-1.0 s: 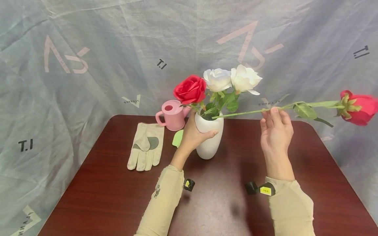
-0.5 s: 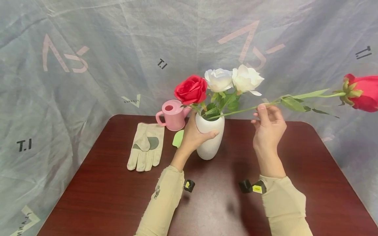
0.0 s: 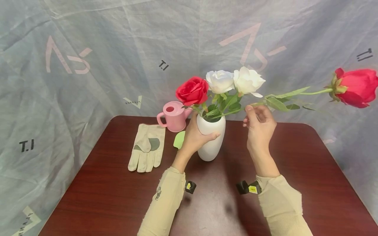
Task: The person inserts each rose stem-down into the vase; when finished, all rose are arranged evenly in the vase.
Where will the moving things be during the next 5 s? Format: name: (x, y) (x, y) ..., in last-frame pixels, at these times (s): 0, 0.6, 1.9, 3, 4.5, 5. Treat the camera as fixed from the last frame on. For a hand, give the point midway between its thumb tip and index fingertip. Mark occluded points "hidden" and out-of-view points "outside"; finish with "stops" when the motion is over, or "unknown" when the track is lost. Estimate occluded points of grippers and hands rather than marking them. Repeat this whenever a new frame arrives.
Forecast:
long-stemmed red rose: (351, 88) (343, 69) (293, 68) (293, 67) (288, 68) (271, 62)
right hand: (250, 108) (240, 109) (232, 132) (231, 115) (231, 112) (226, 111)

